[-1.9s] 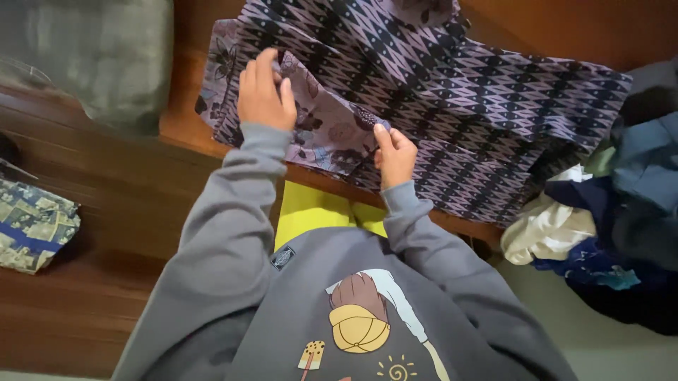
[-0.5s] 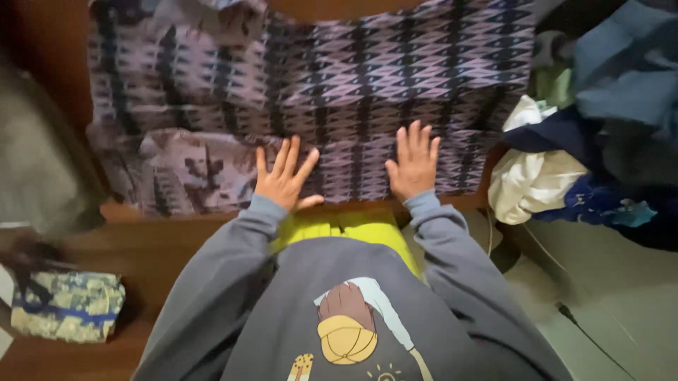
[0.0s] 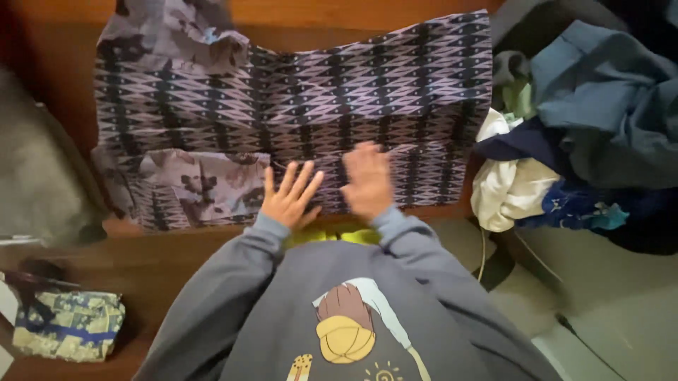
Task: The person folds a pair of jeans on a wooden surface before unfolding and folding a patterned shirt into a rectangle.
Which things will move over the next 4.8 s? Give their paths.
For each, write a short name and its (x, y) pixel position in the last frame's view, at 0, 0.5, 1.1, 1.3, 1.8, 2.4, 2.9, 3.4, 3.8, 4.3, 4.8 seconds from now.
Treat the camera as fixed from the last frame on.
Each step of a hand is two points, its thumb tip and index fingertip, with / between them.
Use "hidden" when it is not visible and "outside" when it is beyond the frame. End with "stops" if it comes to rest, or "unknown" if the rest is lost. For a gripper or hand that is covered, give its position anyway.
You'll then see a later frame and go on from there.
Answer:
purple and black patterned shirt: (297, 125) (232, 103) (86, 86) (70, 76) (105, 110) (77, 115) (200, 118) (220, 128) (213, 116) (204, 99) (201, 125)
left hand: (318, 206)/(320, 173) (221, 119)/(206, 102) (89, 105)/(47, 80) (80, 72)/(24, 25) (34, 133)/(74, 117) (66, 123)/(36, 100) (230, 128)/(231, 117) (261, 156)/(274, 146) (307, 141)/(315, 124) (322, 89)/(332, 60) (319, 90)/(319, 76)
right hand: (346, 187)/(351, 154) (250, 96)/(237, 86) (64, 2)/outside (52, 11)/outside (115, 162)/(77, 162) (132, 150)/(111, 142) (284, 89)/(276, 79) (341, 165)/(357, 138) (346, 145)/(353, 123) (360, 117)/(378, 97) (367, 126)/(398, 101)

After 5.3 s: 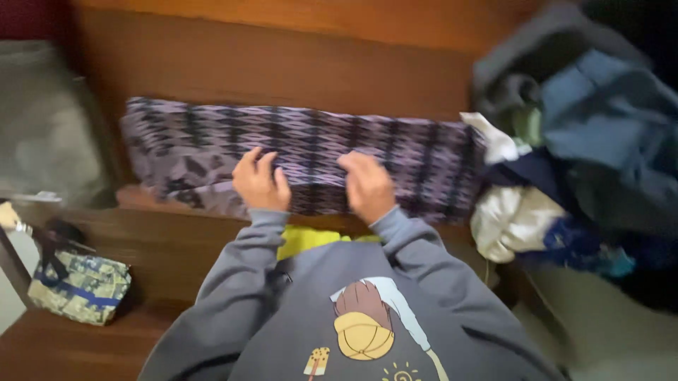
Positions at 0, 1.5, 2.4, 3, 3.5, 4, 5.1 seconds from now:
purple and black patterned shirt: (302, 161) (302, 100) (318, 114) (300, 128) (300, 128) (302, 146) (218, 81)
left hand: (281, 169)/(274, 153) (190, 128)/(199, 123) (302, 128)/(306, 94) (375, 178)/(391, 139) (418, 205)/(445, 168) (433, 197)/(448, 157) (151, 91)/(163, 93)
right hand: (352, 175)/(344, 160) (267, 112)/(270, 107) (304, 120)/(304, 95) (388, 162)/(413, 141) (435, 184)/(470, 174) (438, 182)/(457, 175) (134, 132)/(127, 87)

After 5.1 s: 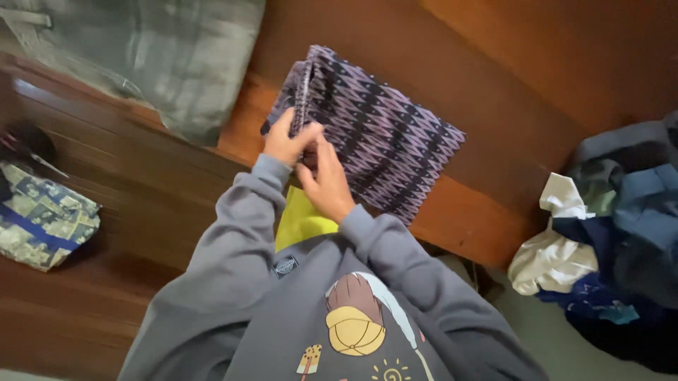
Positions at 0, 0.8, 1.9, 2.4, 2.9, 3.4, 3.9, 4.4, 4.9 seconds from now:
purple and black patterned shirt: (366, 132) (393, 143) (437, 156) (478, 171) (427, 154) (418, 160) (441, 171) (455, 179) (455, 179)
left hand: (309, 119)/(309, 118) (383, 153)/(383, 114) (404, 134)/(433, 96) (459, 148)/(461, 146) (393, 204)/(403, 192) (418, 149)/(446, 126) (447, 142)/(456, 137) (456, 168)/(463, 128) (448, 175)/(451, 156)
right hand: (300, 163)/(316, 122) (431, 173)/(461, 150) (464, 175)/(488, 137) (503, 194)/(512, 181) (434, 215)/(434, 205) (469, 171)/(496, 159) (505, 173)/(519, 165) (478, 179)/(516, 167) (458, 194)/(493, 176)

